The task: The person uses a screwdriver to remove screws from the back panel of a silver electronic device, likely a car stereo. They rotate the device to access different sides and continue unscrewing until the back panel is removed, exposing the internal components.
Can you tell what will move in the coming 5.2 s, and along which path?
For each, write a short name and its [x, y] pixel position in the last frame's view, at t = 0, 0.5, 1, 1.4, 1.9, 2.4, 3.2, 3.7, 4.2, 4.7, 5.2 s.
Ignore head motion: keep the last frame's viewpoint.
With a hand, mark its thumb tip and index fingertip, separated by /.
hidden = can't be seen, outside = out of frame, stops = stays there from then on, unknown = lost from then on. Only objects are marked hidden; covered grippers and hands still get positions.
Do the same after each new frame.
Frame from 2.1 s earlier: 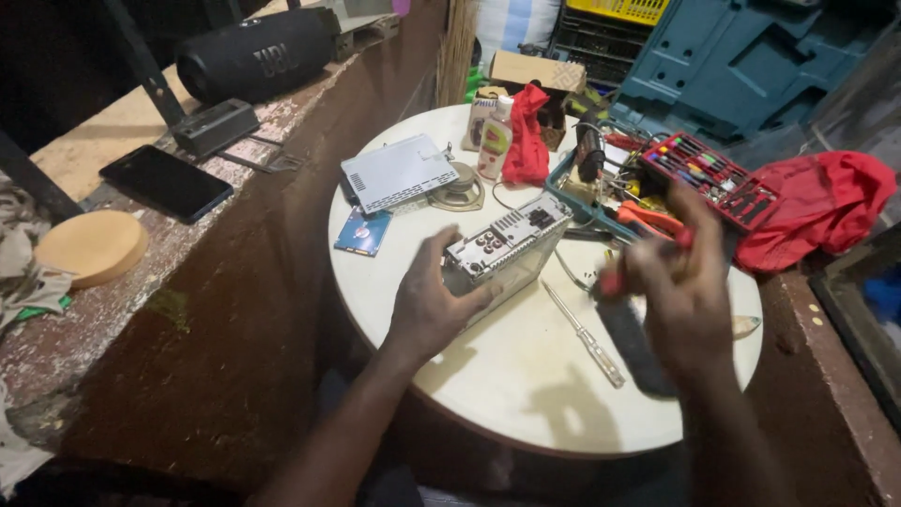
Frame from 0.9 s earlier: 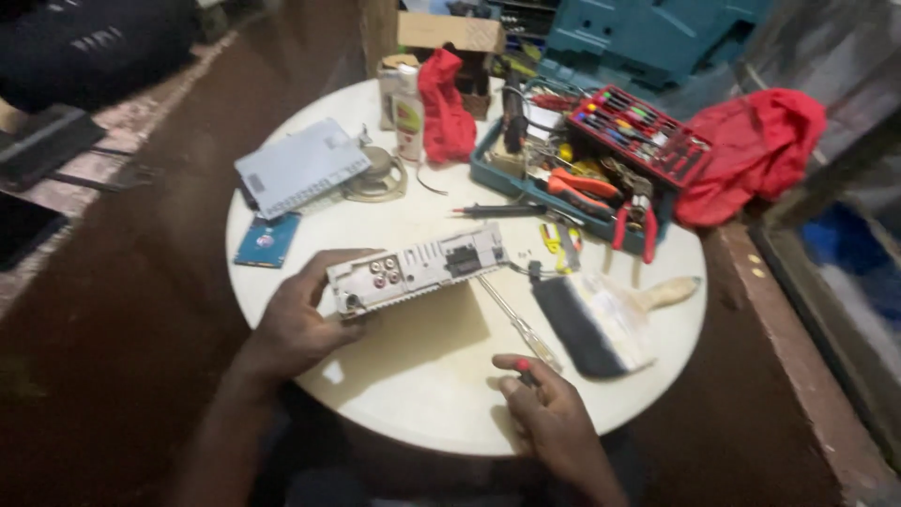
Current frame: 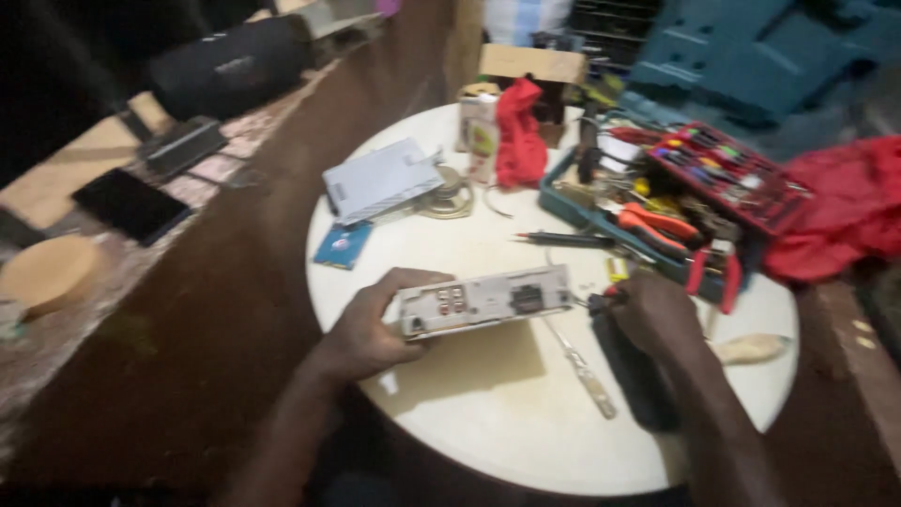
silver car stereo: [484, 301] [486, 301] [482, 304] [480, 299] [471, 292] [458, 284] [452, 280] [456, 275] [457, 279] [473, 276] [471, 281]
red and black precision screwdriver: [611, 294] [605, 285] [613, 281] [655, 294] [471, 320] [437, 292] [433, 294] [431, 308] [431, 304] [411, 310] [420, 314]
left hand: [439, 344]/[434, 283] [436, 346]/[436, 287] [435, 349]/[435, 290] [430, 346]/[437, 278] [423, 342]/[433, 273] [417, 326]/[419, 277] [418, 316]/[424, 270] [417, 318]/[421, 261] [420, 322]/[424, 266] [425, 329]/[432, 268] [431, 316]/[431, 266]
right hand: [614, 306]/[613, 303] [610, 293]/[608, 293] [611, 299]/[615, 289] [628, 296]/[623, 291] [448, 322]/[437, 312] [430, 305]/[417, 291] [432, 308]/[416, 294] [430, 310]/[406, 295] [426, 308]/[413, 290] [418, 323]/[420, 296] [420, 318]/[416, 295]

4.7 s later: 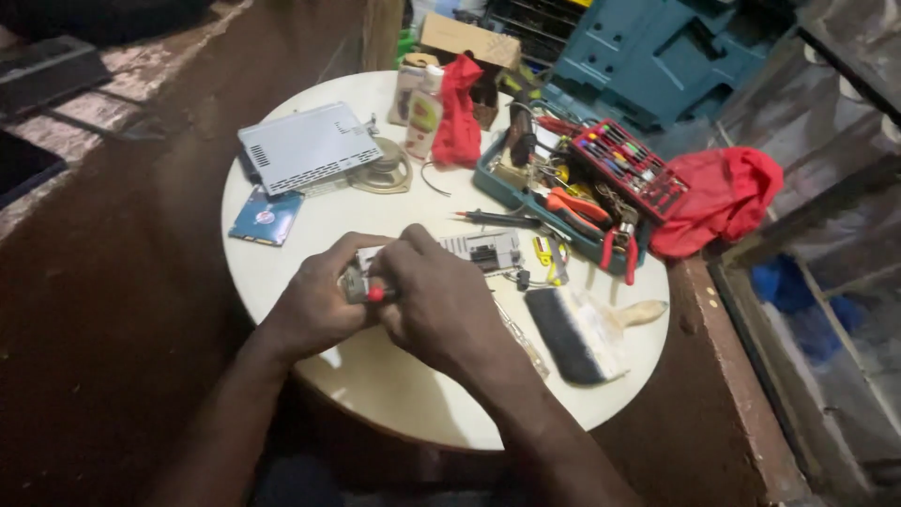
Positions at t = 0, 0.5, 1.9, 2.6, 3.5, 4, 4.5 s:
silver car stereo: [439, 258] [442, 263] [445, 286] [445, 290] stops
red and black precision screwdriver: [376, 293] [388, 297] [568, 340] [570, 345] stops
left hand: [391, 312]/[396, 249] [404, 299]/[396, 247] [384, 329]/[395, 264] [383, 328]/[393, 265] [367, 335]/[392, 271] stops
right hand: [383, 306]/[387, 278] [387, 301]/[384, 277] [535, 315]/[538, 313] [536, 321]/[537, 320] [532, 329]/[537, 332] stops

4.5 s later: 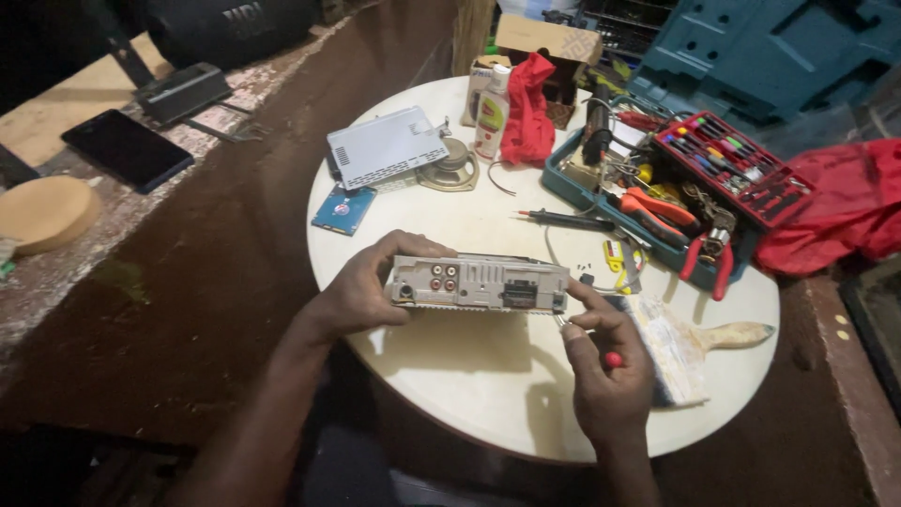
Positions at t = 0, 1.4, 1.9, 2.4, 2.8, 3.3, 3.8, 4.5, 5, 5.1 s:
silver car stereo: [479, 284] [476, 275] [460, 269] [464, 267] [464, 260] [493, 257] [504, 240] [500, 230] [494, 232] [493, 233]
red and black precision screwdriver: [612, 359] [549, 348] [508, 296] [518, 276] [528, 257] [541, 239] [604, 202] [549, 185] [530, 177] [526, 179]
left hand: [409, 317]/[435, 256] [413, 307]/[437, 245] [404, 302]/[434, 247] [406, 301]/[432, 247] [431, 282]/[430, 204] [476, 245]/[481, 246] [473, 221]/[490, 213] [485, 240]/[480, 187] [484, 238]/[481, 195] [485, 237]/[481, 196]
right hand: [571, 331]/[571, 328] [515, 311]/[521, 305] [482, 279]/[484, 275] [485, 278]/[483, 269] [483, 263]/[484, 252] [501, 258]/[508, 243] [574, 208]/[562, 198] [540, 165]/[558, 154] [506, 159]/[532, 139] [509, 163]/[531, 144]

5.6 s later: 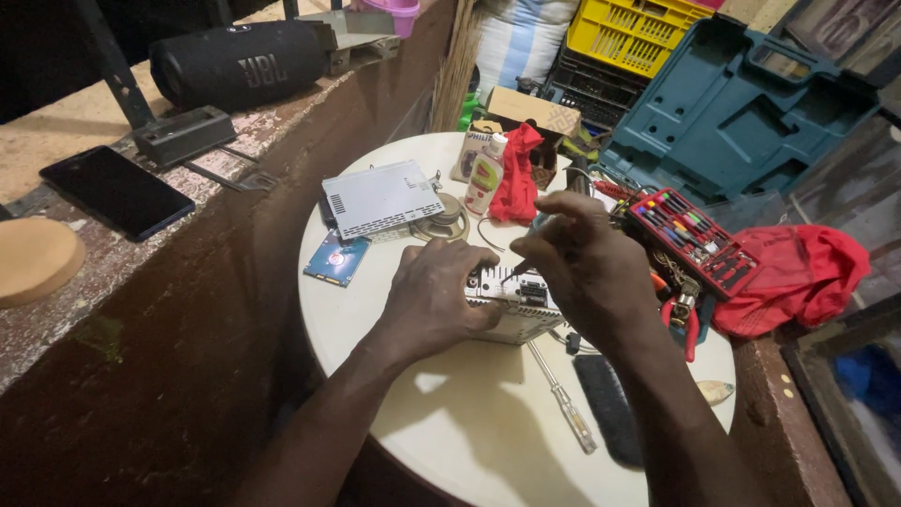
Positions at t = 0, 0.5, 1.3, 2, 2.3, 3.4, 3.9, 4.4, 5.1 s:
silver car stereo: [508, 301] [511, 303] [509, 304] [506, 305] [508, 304] [509, 305] [511, 304] [504, 305] [471, 309]
red and black precision screwdriver: [527, 263] [526, 249] [534, 236] [529, 239] [522, 257] [519, 265] [540, 262] [544, 400] [509, 398]
left hand: [514, 308]/[493, 266] [500, 305]/[494, 264] [505, 305]/[495, 265] [504, 307]/[497, 261] [500, 305]/[497, 260] [501, 310]/[497, 263] [495, 313]/[496, 266] [484, 329]/[481, 238] [488, 365]/[514, 339]
right hand: [523, 239]/[542, 202] [514, 231]/[531, 199] [516, 253]/[527, 183] [517, 249]/[513, 186] [503, 245]/[543, 218] [519, 253]/[505, 216] [552, 232]/[569, 217] [547, 341]/[531, 339] [537, 340]/[527, 355]

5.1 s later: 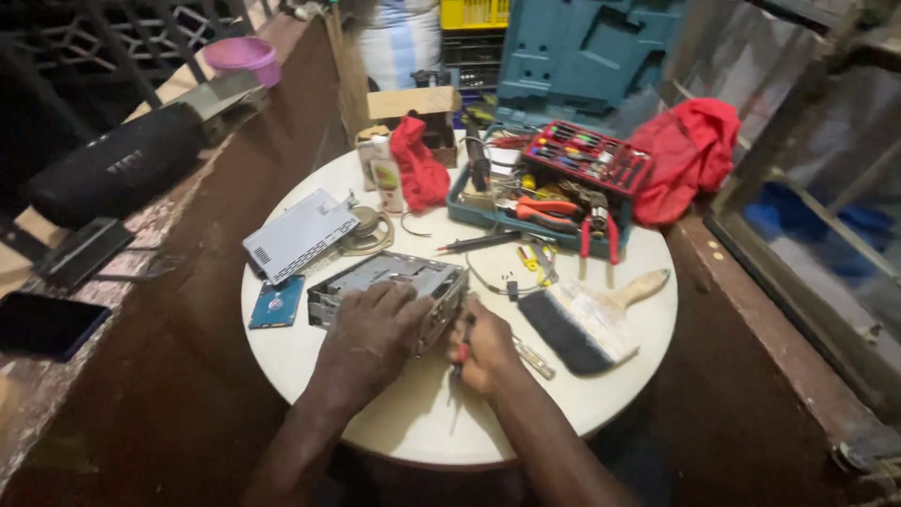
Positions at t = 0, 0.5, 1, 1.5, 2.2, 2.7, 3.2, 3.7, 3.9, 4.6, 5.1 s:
silver car stereo: [390, 292] [391, 290] [385, 292] [378, 291] [372, 291] [372, 289] [370, 287] [366, 290] [372, 292] [381, 287] [371, 286]
red and black precision screwdriver: [462, 355] [459, 364] [463, 381] [469, 378] [476, 394] [467, 361] [470, 365] hidden hidden hidden hidden
left hand: [416, 332]/[429, 301] [405, 357]/[431, 333] [402, 359]/[417, 354] [405, 363]/[409, 334] [403, 345]/[404, 327] [404, 350]/[409, 336] [398, 342]/[405, 327] [385, 337]/[395, 320] [367, 329]/[379, 311] [381, 333]/[321, 290] [375, 336]/[308, 288]
right hand: [468, 295]/[462, 311] [454, 311]/[437, 314] [449, 324]/[429, 332] [435, 334]/[438, 330] [429, 325]/[432, 320] [433, 320]/[434, 323] [423, 324]/[426, 315] [452, 319]/[453, 330] [454, 317]/[455, 321] [507, 263]/[507, 262] [494, 252]/[493, 239]

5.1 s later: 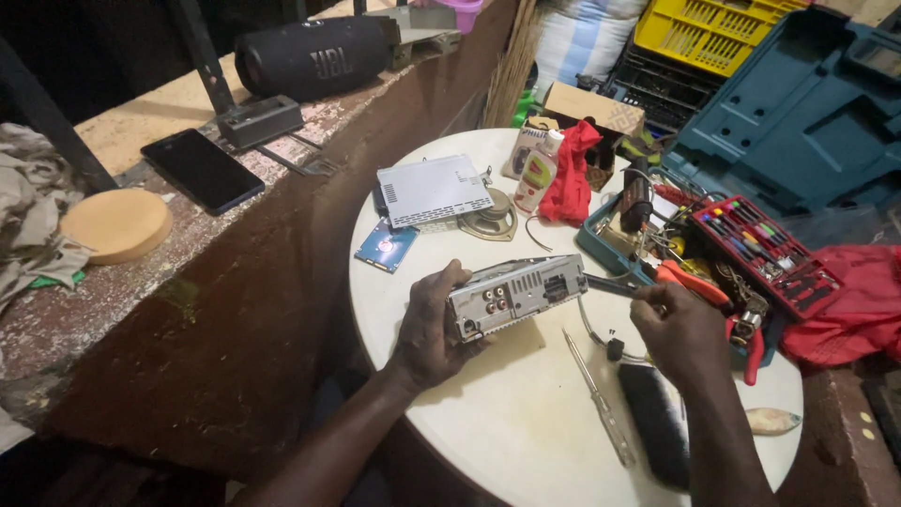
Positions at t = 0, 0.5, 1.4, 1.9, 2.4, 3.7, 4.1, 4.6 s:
silver car stereo: [515, 294] [510, 292] [505, 286] [505, 288] [500, 288] [496, 277] stops
left hand: [495, 345]/[453, 265] [488, 336]/[453, 270] [484, 332]/[446, 261] [484, 332]/[445, 261] [480, 336]/[446, 263] [484, 327]/[441, 252] stops
right hand: [632, 312]/[634, 298] [481, 330]/[483, 321] [468, 321]/[463, 311] [465, 322]/[463, 309] [467, 324]/[464, 316] [465, 316]/[460, 310] [460, 315]/[470, 309] [466, 320]/[471, 307]

